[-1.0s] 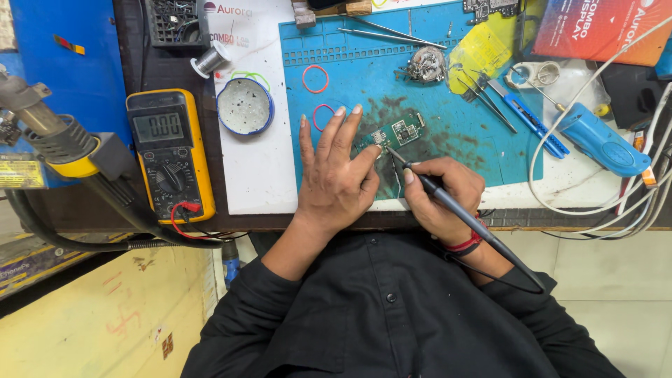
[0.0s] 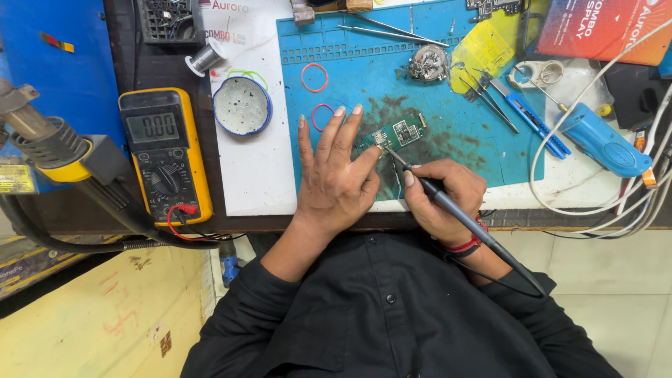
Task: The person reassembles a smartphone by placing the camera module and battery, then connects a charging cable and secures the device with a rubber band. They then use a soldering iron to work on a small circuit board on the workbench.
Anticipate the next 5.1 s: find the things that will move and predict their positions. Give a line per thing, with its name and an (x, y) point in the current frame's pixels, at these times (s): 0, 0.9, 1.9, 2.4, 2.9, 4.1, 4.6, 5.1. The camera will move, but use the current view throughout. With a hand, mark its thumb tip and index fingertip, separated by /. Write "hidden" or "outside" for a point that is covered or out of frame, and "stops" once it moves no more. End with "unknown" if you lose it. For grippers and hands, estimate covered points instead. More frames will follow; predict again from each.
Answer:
grey soldering iron: (454, 207) (452, 207) (456, 207) (435, 199) (454, 199) stops
small green circuit board: (393, 134) (393, 136) (393, 135) (388, 159) (387, 160) (386, 158) stops
left hand: (370, 167)/(376, 152) (371, 169)/(377, 151) (370, 166)/(375, 150) (369, 155)/(368, 141) (378, 168)/(372, 161) (377, 168)/(377, 157) unknown
right hand: (409, 173)/(417, 170) (410, 172)/(418, 169) (415, 170)/(423, 165) (408, 170)/(416, 146) (416, 170)/(423, 171) (412, 169)/(420, 172) (409, 167)/(415, 164) (414, 164)/(420, 154)

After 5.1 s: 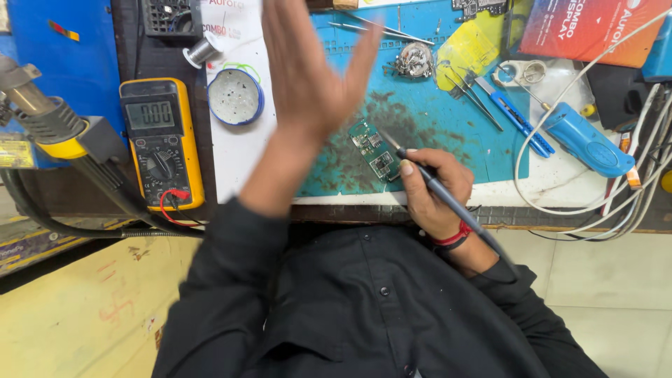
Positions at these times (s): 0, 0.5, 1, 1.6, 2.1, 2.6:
grey soldering iron: (443, 194) (417, 196) (443, 200) (441, 204) stops
left hand: (363, 73)/(311, 29) (377, 181)/(356, 128) (387, 191)/(361, 122) stops
right hand: (404, 160)/(410, 150) (389, 168)/(401, 142) (409, 171)/(415, 166) (407, 173)/(413, 175) stops

